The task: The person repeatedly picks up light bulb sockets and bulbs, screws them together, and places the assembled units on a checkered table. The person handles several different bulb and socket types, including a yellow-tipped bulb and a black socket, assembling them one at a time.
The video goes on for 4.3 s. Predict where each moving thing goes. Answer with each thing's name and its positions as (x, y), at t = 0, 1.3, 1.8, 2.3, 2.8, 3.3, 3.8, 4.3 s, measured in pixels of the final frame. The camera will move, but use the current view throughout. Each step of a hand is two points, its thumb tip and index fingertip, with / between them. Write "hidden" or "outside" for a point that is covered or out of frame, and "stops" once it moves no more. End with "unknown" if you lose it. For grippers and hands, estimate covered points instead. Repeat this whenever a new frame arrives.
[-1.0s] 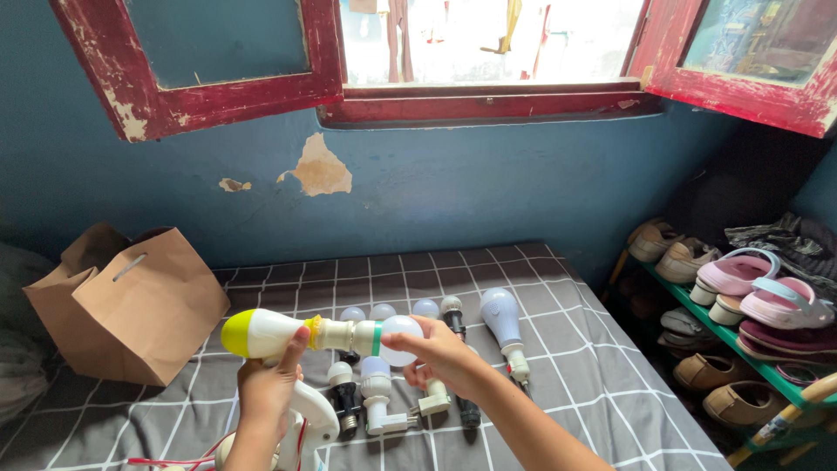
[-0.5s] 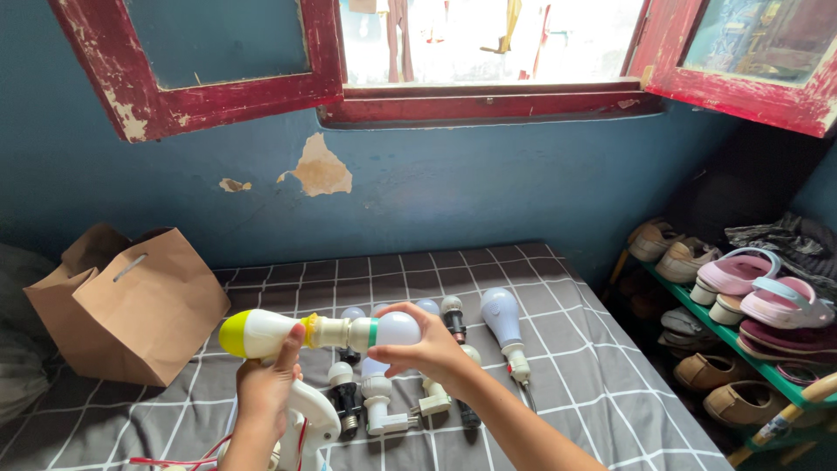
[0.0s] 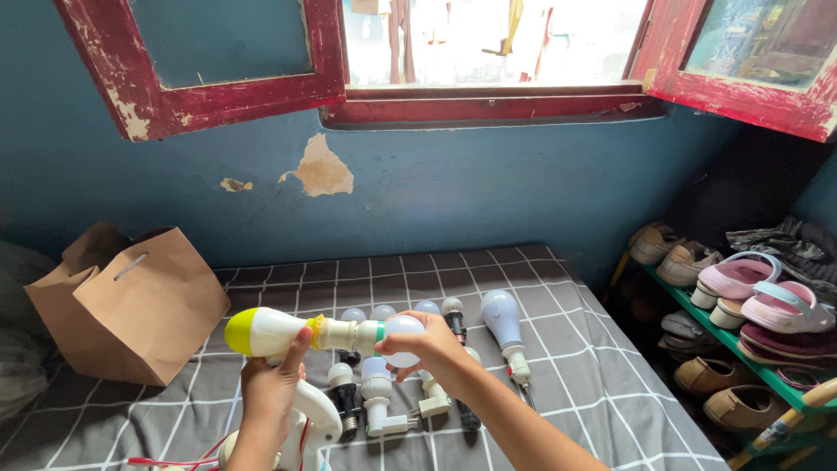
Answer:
white desk lamp with yellow-tipped head: (281, 362) (274, 357) (270, 342) (268, 308) (258, 286) (278, 279) (282, 275) (286, 274)
white bulb with green ring: (399, 340) (378, 350) (352, 361) (311, 347) (259, 330) (263, 319) (267, 306) (271, 295)
left hand: (309, 333)/(300, 343) (273, 329)/(283, 334) (269, 322)/(271, 327) (272, 307)/(292, 338) (255, 304)/(257, 303) (251, 305)/(261, 300) (252, 293)/(264, 289) (254, 283)/(265, 283)
right hand: (380, 347)/(383, 334) (390, 313)/(356, 333) (367, 331)/(329, 348) (327, 324)/(301, 332) (273, 310)/(265, 312) (268, 307)/(275, 304) (271, 292)/(276, 296) (282, 286)/(278, 290)

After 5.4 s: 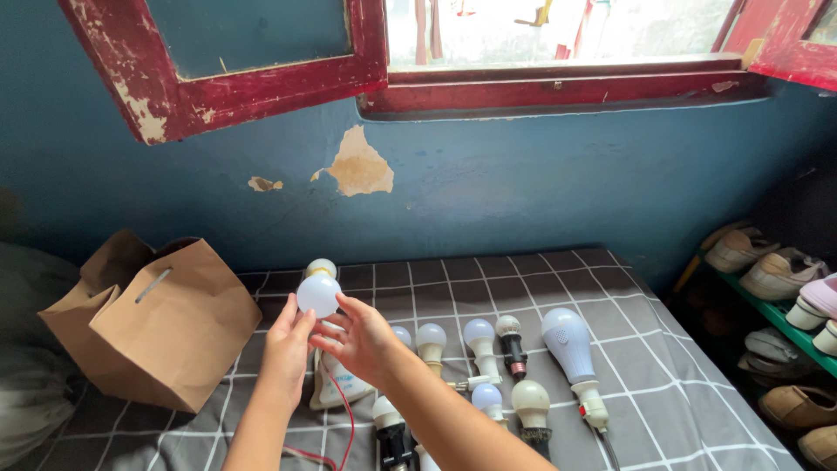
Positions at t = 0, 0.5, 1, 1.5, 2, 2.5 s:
left hand: (311, 311)/(298, 293) (318, 310)/(297, 297) (253, 307)/(282, 310) (192, 363)/(252, 335) (211, 395)/(290, 358) outside/(292, 403)
right hand: (340, 295)/(321, 296) (336, 301)/(321, 306) (342, 306)/(328, 308) (402, 321)/(375, 320) (511, 366)/(464, 352) (605, 421)/(530, 396)

